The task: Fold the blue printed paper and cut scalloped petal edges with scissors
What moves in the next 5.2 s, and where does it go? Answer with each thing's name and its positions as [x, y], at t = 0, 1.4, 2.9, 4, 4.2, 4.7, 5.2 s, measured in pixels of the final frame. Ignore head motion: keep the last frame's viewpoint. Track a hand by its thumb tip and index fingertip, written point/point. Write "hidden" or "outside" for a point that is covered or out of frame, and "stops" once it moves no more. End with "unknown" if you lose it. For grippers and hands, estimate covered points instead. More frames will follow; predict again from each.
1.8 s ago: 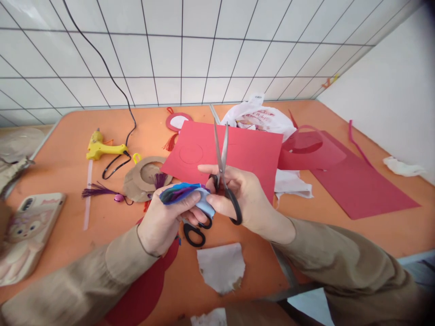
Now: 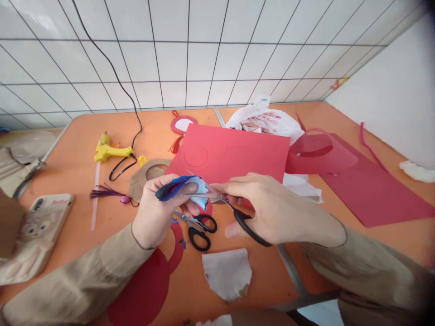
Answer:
folded blue printed paper: [188, 187] [193, 194] [215, 220] [194, 189] [192, 187] [196, 190] [196, 190]
large black-handled scissors: [225, 199] [227, 198] [226, 184] [240, 175] [239, 188] [229, 200] [230, 182]
left hand: [200, 184]/[198, 192] [207, 192]/[205, 200] [229, 212]/[220, 230] [204, 186]/[203, 207] [199, 185]/[200, 205] [205, 191]/[205, 199] [205, 189]/[203, 206]
right hand: [219, 228]/[210, 196] [218, 225]/[210, 197] [215, 205]/[205, 187] [227, 202]/[214, 178] [234, 227]/[219, 195] [226, 234]/[213, 200] [217, 210]/[205, 180]

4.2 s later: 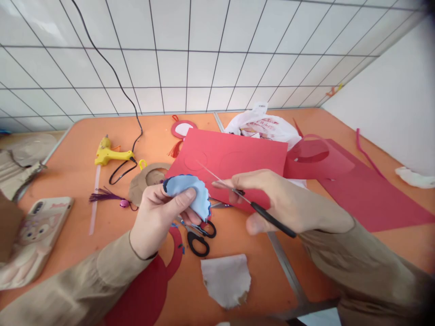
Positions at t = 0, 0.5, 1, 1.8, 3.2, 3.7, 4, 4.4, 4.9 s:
folded blue printed paper: [192, 192] [195, 194] [196, 194] [192, 202] [191, 200] stops
large black-handled scissors: [238, 193] [228, 205] [229, 187] [235, 185] [219, 202] stops
left hand: [198, 190]/[199, 210] [205, 196]/[204, 204] [204, 194]/[203, 210] [201, 198]/[202, 205] stops
right hand: [232, 232]/[218, 200] [225, 239]/[212, 205] [216, 215]/[204, 185] [215, 209]/[206, 178] [213, 227]/[207, 186] [213, 226]/[208, 190] [216, 230]/[207, 190] [214, 227]/[208, 190] [215, 226]/[209, 192]

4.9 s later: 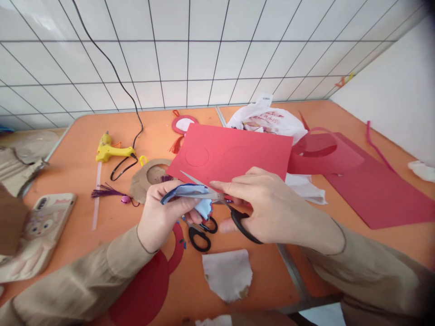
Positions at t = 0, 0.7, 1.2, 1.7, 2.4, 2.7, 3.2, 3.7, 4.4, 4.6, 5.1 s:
folded blue printed paper: [191, 194] [188, 194] [187, 195] [186, 196] [185, 198] [185, 198] [182, 195] [195, 202] [197, 197] [196, 197] [200, 201]
large black-handled scissors: [220, 197] [218, 195] [216, 195] [214, 197] [211, 200] [211, 199] [219, 196] [231, 188] [229, 181] [231, 187] [228, 197]
left hand: [203, 195]/[205, 198] [202, 193]/[199, 198] [200, 191]/[201, 200] [201, 193]/[204, 210] [201, 196]/[205, 212] [200, 197]/[205, 211] [199, 192]/[203, 213] [209, 202]/[210, 209] [203, 192]/[204, 209] [202, 192]/[202, 209] [204, 199]/[206, 207]
right hand: [216, 222]/[210, 188] [215, 217]/[210, 190] [210, 221]/[207, 186] [205, 218]/[204, 186] [199, 220]/[201, 190] [198, 220]/[198, 190] [205, 230]/[200, 202] [212, 208]/[205, 176] [217, 211]/[205, 186] [227, 217]/[211, 182] [234, 214]/[217, 192]

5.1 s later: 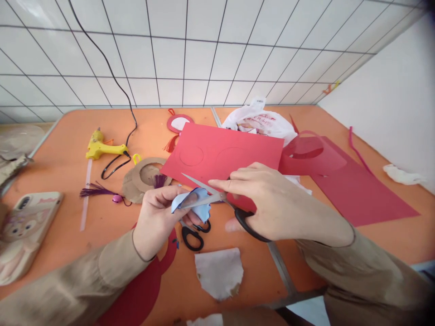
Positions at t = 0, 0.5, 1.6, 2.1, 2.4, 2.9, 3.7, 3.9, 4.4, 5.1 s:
large black-handled scissors: [221, 197] [219, 197] [219, 198] [218, 195] [214, 194] [209, 194] [207, 203] [205, 203] [218, 192] [222, 185]
left hand: [197, 198]/[199, 207] [199, 199]/[201, 207] [199, 197]/[199, 206] [200, 196]/[200, 206] [201, 197]/[199, 201] [198, 195]/[196, 207] [197, 199]/[200, 206] [198, 199]/[199, 212] [199, 197]/[200, 209] [200, 195]/[202, 216]
right hand: [226, 213]/[211, 192] [222, 215]/[214, 195] [226, 208]/[217, 201] [226, 205]/[215, 197] [221, 206]/[204, 190] [205, 216]/[196, 187] [191, 241]/[187, 208] [195, 252]/[189, 221] [201, 230]/[193, 195] [203, 210]/[193, 177]

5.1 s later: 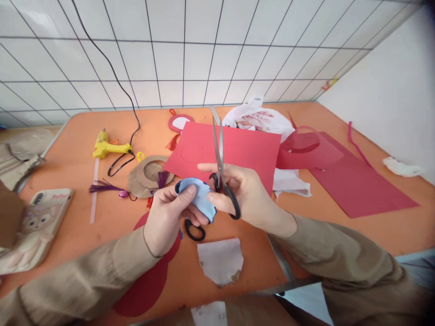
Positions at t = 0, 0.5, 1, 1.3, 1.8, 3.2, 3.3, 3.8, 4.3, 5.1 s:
folded blue printed paper: [198, 195] [196, 194] [189, 190] [188, 189] [186, 187] [188, 190] [188, 189] [186, 185] [194, 196] [197, 194]
large black-handled scissors: [221, 177] [219, 175] [215, 180] [214, 187] [210, 184] [207, 184] [207, 184] [220, 183] [216, 178] [216, 171]
left hand: [200, 186]/[203, 205] [203, 187]/[204, 201] [196, 183]/[198, 198] [195, 181]/[196, 197] [194, 180]/[195, 193] [197, 181]/[198, 196] [196, 181]/[197, 197] [194, 178]/[192, 193] [205, 190]/[204, 202] [204, 188]/[203, 202]
right hand: [204, 199]/[194, 170] [209, 197]/[195, 169] [208, 214]/[191, 176] [211, 217]/[190, 183] [201, 215]/[194, 175] [202, 195]/[195, 176] [199, 200]/[195, 177] [204, 202]/[199, 180] [203, 194]/[193, 169] [205, 193]/[194, 175]

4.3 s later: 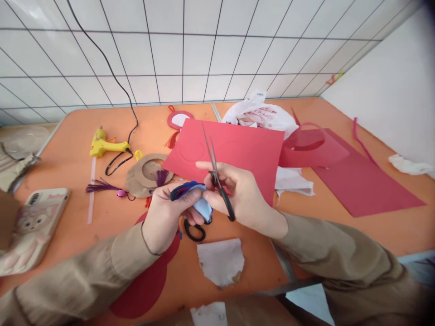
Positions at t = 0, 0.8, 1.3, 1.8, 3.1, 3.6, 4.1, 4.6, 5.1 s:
folded blue printed paper: [194, 197] [196, 195] [192, 191] [193, 192] [194, 194] [193, 197] [192, 194] [194, 196] [189, 206]
large black-handled scissors: [217, 177] [217, 170] [217, 179] [214, 185] [213, 185] [211, 187] [215, 183] [219, 172] [228, 168]
left hand: [204, 190]/[203, 203] [203, 189]/[202, 203] [199, 184]/[196, 201] [201, 187]/[197, 199] [201, 189]/[198, 206] [202, 189]/[201, 210] [199, 186]/[198, 204] [204, 189]/[200, 203] [201, 204]/[193, 219]
right hand: [203, 194]/[192, 168] [205, 193]/[194, 175] [210, 207]/[200, 172] [213, 204]/[203, 177] [226, 193]/[202, 179] [217, 196]/[198, 181] [205, 207]/[200, 187] [203, 204]/[195, 168] [203, 211]/[193, 166]

